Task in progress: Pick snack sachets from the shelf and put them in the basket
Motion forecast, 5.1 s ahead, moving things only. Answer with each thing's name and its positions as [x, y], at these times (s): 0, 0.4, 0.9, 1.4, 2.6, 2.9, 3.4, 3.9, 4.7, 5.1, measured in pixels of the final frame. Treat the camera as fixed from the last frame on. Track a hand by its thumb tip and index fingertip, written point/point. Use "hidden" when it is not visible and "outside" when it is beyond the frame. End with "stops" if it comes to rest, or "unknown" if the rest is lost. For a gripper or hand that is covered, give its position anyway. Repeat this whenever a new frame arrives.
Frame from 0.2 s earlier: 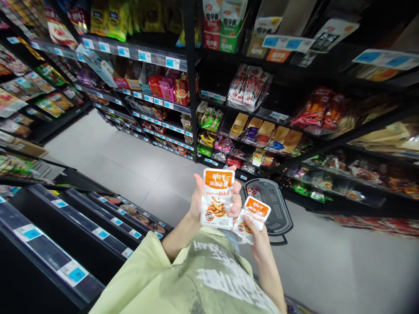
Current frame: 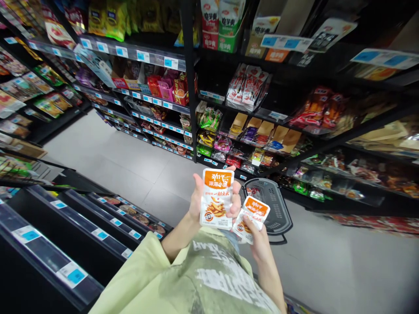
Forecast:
orange and white snack sachet: [217, 198] [218, 197] [223, 194] [224, 181] [223, 185] [227, 215] [235, 215] [238, 235] [239, 236] [235, 232]
orange and white snack sachet: [251, 219] [251, 219] [250, 217] [250, 214] [252, 208] [270, 199] [269, 199] [268, 201] [272, 206] [272, 216]
left hand: [195, 172]/[232, 167] [197, 170]/[234, 166] [215, 178]/[237, 167] [238, 183]/[223, 163] [231, 190]/[228, 172] [232, 222]/[235, 207] [238, 219]/[246, 214] [235, 238]/[256, 224] [235, 239]/[257, 226] [236, 233]/[249, 226]
right hand: [242, 215]/[241, 210] [243, 215]/[243, 209] [243, 212]/[240, 208] [244, 211]/[240, 206] [243, 209]/[242, 202] [285, 192]/[260, 184] [289, 194]/[265, 181] [285, 197]/[264, 183] [285, 205]/[273, 197] [270, 209]/[266, 197]

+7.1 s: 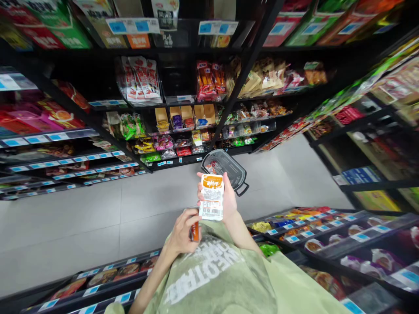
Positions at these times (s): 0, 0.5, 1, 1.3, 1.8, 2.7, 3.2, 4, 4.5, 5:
orange and white snack sachet: [194, 231] [195, 231] [196, 233] [197, 232] [197, 233] [181, 229] [185, 209] [226, 166] [243, 146] [220, 139]
orange and white snack sachet: [211, 196] [213, 197] [213, 199] [213, 198] [213, 199] [204, 200] [204, 203] [234, 168] [251, 157] [228, 146]
left hand: [197, 228]/[201, 218] [197, 228]/[202, 219] [198, 228]/[203, 220] [197, 228]/[203, 220] [198, 230]/[203, 220] [168, 210]/[182, 203] [173, 193]/[182, 188] [229, 164]/[226, 157] [247, 148]/[244, 138] [224, 142]/[223, 140]
right hand: [222, 173]/[199, 173] [223, 172]/[199, 173] [223, 173]/[199, 175] [224, 174]/[199, 175] [226, 174]/[208, 183] [202, 201]/[211, 185] [202, 196]/[206, 197] [228, 160]/[222, 166] [251, 154]/[244, 151] [227, 144]/[226, 144]

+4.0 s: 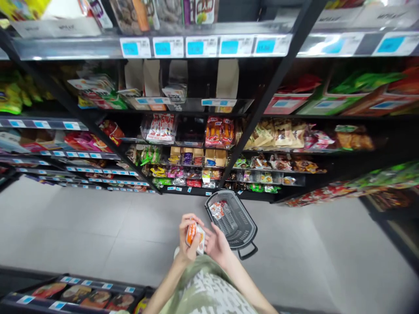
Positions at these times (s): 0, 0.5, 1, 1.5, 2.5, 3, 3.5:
orange and white snack sachet: [192, 235] [226, 214] [214, 192] [200, 162] hidden hidden hidden
orange and white snack sachet: [200, 242] [234, 230] [222, 201] [219, 188] [228, 192] [227, 193] [232, 207]
left hand: [197, 234]/[196, 224] [230, 218]/[231, 204] [216, 197]/[218, 192] [197, 161]/[198, 160] [200, 153]/[199, 150] unknown
right hand: [209, 222]/[201, 227] [234, 226]/[232, 217] [221, 199]/[221, 197] [216, 185]/[215, 185] [224, 186]/[222, 188] [224, 189]/[221, 190] [229, 204]/[227, 204]

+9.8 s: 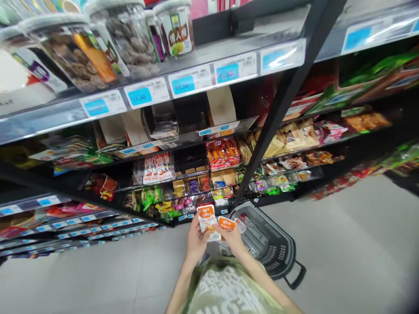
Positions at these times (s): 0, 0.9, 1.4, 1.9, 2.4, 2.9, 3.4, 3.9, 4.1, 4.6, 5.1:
orange and white snack sachet: [208, 222] [212, 225] [223, 226] [227, 228] [234, 234] [231, 233] [226, 225] [223, 231] [226, 230] stops
orange and white snack sachet: [226, 229] [229, 225] [236, 217] [237, 216] stops
left hand: [211, 231]/[202, 213] [213, 235]/[212, 234] [223, 236]/[222, 234] [228, 240]/[224, 231] [232, 251]/[225, 233] [230, 253]/[221, 233] [220, 245]/[223, 241] [220, 240]/[218, 240] [223, 241]/[220, 241] [223, 239]/[221, 234] [223, 238]/[221, 234]
right hand: [213, 230]/[217, 229] [217, 226]/[218, 222] [234, 213]/[222, 217] [232, 216]/[223, 218] unknown

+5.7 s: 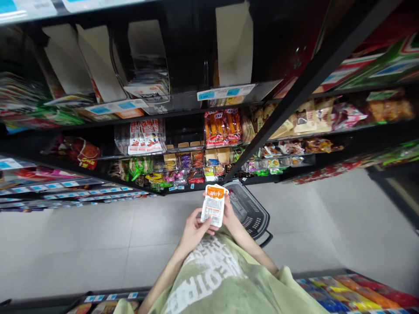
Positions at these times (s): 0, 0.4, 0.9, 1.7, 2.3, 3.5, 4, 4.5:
orange and white snack sachet: [213, 206] [216, 205] [216, 205] [213, 209] [209, 208] [204, 215] stops
left hand: [213, 218]/[209, 211] [216, 220]/[212, 212] [218, 223]/[212, 214] [211, 216]/[214, 216] [209, 221]/[205, 211] [210, 229]/[211, 236] stops
right hand: [226, 194]/[207, 195] [227, 192]/[208, 195] [226, 190]/[211, 193] [223, 195]/[209, 197] [213, 204]/[208, 194] [210, 199]/[213, 193] stops

